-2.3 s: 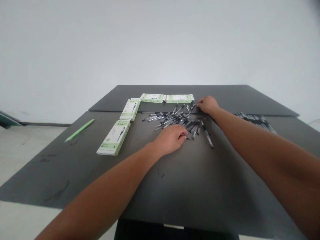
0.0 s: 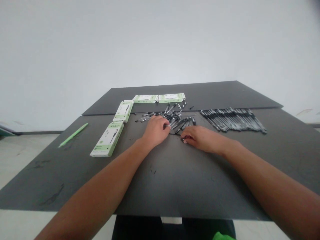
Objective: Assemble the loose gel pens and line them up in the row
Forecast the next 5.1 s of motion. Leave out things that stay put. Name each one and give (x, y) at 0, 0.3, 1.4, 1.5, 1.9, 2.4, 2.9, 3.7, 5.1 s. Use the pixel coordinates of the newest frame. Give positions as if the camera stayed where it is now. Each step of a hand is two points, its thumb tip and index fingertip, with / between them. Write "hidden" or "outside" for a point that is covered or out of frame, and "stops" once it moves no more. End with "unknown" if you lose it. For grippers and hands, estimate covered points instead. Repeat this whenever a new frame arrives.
right hand: (186, 141)/(182, 142) (184, 138)/(183, 141) (178, 107)/(179, 106) (179, 107)/(179, 105) (180, 106)/(181, 106) (177, 103)/(179, 101) (180, 113)/(181, 112) (176, 120)/(176, 123) unknown

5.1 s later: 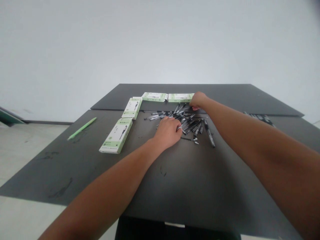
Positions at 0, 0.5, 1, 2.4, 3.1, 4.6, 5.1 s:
clear gel pen with black grip: (209, 133) (209, 133) (209, 133) (217, 135) (206, 142) (209, 140) (217, 130)
left hand: (180, 129)/(180, 131) (180, 129)/(180, 131) (181, 129)/(180, 130) (172, 122)/(174, 120) (185, 123)/(184, 113) (196, 132)/(192, 132) (183, 119)/(180, 125)

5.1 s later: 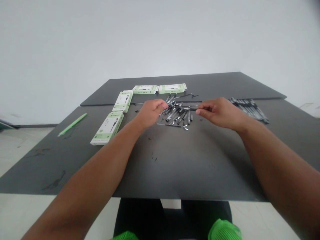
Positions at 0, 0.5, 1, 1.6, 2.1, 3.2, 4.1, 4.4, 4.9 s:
clear gel pen with black grip: (196, 109) (191, 118) (191, 118) (190, 117) (196, 117) (201, 115) (197, 116) (196, 116) (194, 108)
thin black ink refill: (170, 125) (170, 125) (170, 125) (170, 125) (170, 125) (170, 125) (175, 128) (176, 128) (174, 122)
left hand: (171, 107)/(169, 113) (180, 120)/(180, 119) (183, 117)/(177, 124) (179, 117)/(175, 122) (168, 118)/(169, 118) (169, 120)/(170, 118) (173, 127)/(171, 129) (173, 126)/(171, 128) (172, 119)/(172, 121)
right hand: (194, 114)/(198, 119) (188, 121)/(195, 125) (187, 119)/(192, 121) (189, 122)/(191, 121) (194, 121)/(197, 120) (203, 118)/(205, 118) (190, 122)/(192, 120) (189, 121)/(191, 120) (187, 112)/(194, 116)

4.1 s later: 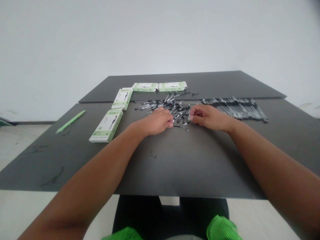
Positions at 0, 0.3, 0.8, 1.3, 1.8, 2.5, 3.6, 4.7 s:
clear gel pen with black grip: (196, 114) (195, 115) (193, 106) (191, 112) (190, 116) (190, 115) (188, 115) (190, 111)
thin black ink refill: (174, 126) (174, 125) (173, 119) (170, 114) (167, 104) (167, 103) (177, 110) hidden
left hand: (172, 125)/(170, 127) (172, 124)/(170, 126) (172, 117)/(172, 119) (174, 108)/(172, 110) (169, 101)/(166, 102) (168, 99)/(165, 101) (178, 109)/(175, 108) (175, 122)/(174, 124)
right hand: (189, 120)/(192, 118) (188, 119)/(191, 118) (187, 110)/(193, 114) (186, 116)/(192, 120) (187, 119)/(195, 123) (187, 118)/(194, 123) (186, 119)/(185, 119) (188, 115)/(188, 116)

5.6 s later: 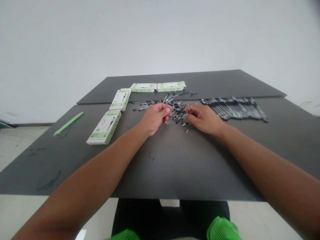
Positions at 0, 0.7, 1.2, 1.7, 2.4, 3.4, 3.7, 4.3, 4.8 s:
clear gel pen with black grip: (187, 113) (186, 115) (183, 116) stops
left hand: (172, 110)/(172, 110) (173, 111)/(173, 111) (175, 114)/(174, 113) (175, 115)/(174, 114) (175, 116)/(174, 114) (177, 114)/(174, 112) (174, 111)/(174, 112) (176, 115)/(174, 111) (175, 111)/(170, 120)

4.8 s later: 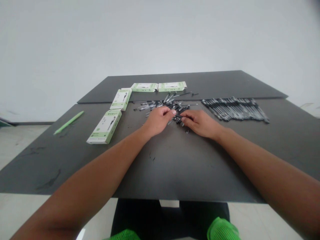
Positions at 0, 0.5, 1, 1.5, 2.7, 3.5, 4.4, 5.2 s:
clear gel pen with black grip: (182, 117) (182, 117) (182, 116) (182, 117) (182, 117) (182, 115) (182, 113) (185, 106)
right hand: (182, 119)/(181, 123) (182, 119)/(181, 123) (182, 119)/(181, 123) (182, 119)/(182, 123) (182, 119)/(182, 122) (181, 117)/(186, 122) (182, 116)/(187, 122) (189, 105)/(190, 112)

